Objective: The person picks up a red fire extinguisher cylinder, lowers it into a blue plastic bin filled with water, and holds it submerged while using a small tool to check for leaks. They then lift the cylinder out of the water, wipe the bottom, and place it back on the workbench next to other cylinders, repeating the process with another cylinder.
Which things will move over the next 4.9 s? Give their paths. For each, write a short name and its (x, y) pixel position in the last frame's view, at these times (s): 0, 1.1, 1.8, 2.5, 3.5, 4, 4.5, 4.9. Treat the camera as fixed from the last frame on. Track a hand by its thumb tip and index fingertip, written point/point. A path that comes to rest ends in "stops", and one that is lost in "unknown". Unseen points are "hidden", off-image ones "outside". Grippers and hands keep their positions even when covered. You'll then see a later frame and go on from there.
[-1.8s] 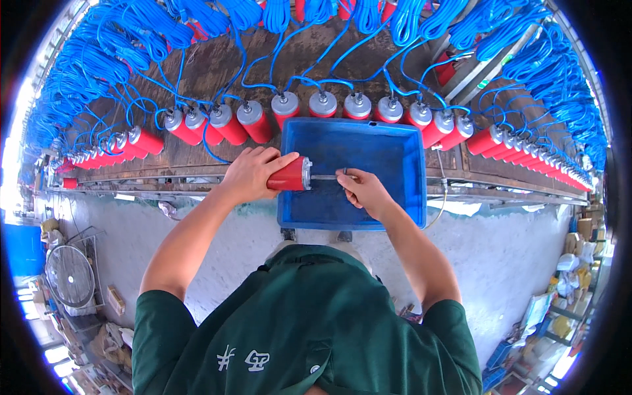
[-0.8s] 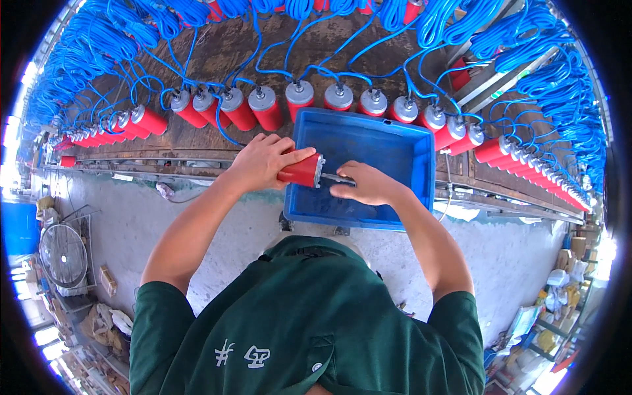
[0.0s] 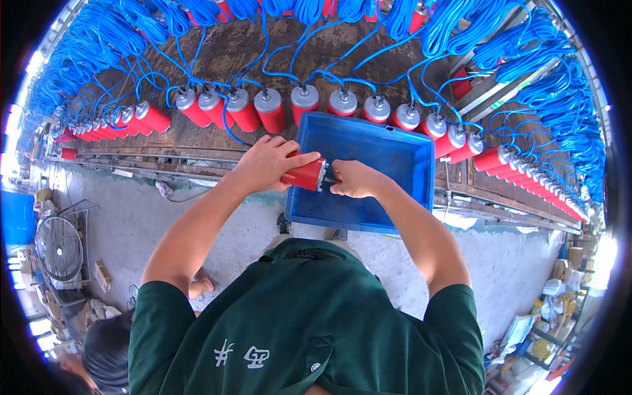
red cylinder with grey cap and blue cable: (299, 171) (298, 171) (301, 168) (169, 127) (217, 108) stops
red cylinder with grey cap and blue cable: (193, 108) (193, 108) (193, 108) (193, 108) (193, 108) (196, 118) (220, 159) (279, 170)
small metal wrench tool: (333, 180) (353, 161) (341, 174) (361, 182) (367, 194) (358, 209) (365, 188) (366, 198)
left hand: (286, 185)/(319, 154) (284, 184)/(317, 155) (280, 156)/(283, 150) (181, 120)/(159, 117) (199, 113)/(179, 101) (209, 119)/(190, 109) (217, 157)/(203, 149) (253, 157)/(260, 159)
right hand: (331, 182)/(340, 184) (334, 166)/(339, 170) (315, 185)/(330, 167) (337, 181)/(344, 171) (354, 197)/(356, 192) (354, 214)/(352, 209) (360, 194)/(358, 185) (372, 210)/(373, 199)

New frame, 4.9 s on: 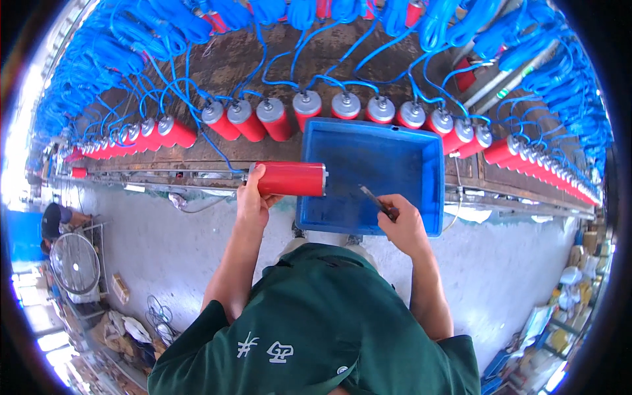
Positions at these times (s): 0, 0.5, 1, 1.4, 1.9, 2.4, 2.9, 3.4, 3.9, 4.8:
red cylinder with grey cap and blue cable: (287, 179) (292, 178) (293, 178) (294, 179) (295, 179) (297, 179) (297, 179) (297, 179) (296, 180) (305, 178)
small metal wrench tool: (376, 201) (362, 182) (351, 173) (355, 175) (352, 176) (359, 178) (358, 175) (358, 175) (359, 177) (362, 179)
right hand: (383, 213)/(383, 202) (368, 187)/(367, 182) (363, 180)/(361, 172) (369, 169)/(362, 169) (367, 169)/(360, 188) (374, 180)/(370, 176) (377, 168)/(375, 190) (383, 168)/(378, 189) (368, 191)/(370, 176) (376, 167)/(364, 173)

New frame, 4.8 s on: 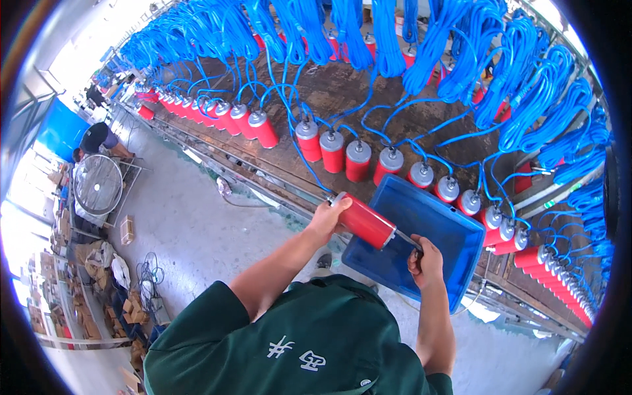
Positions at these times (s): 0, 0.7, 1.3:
right hand: (424, 236)/(412, 237) (416, 249)/(427, 233) (424, 247)/(430, 236)

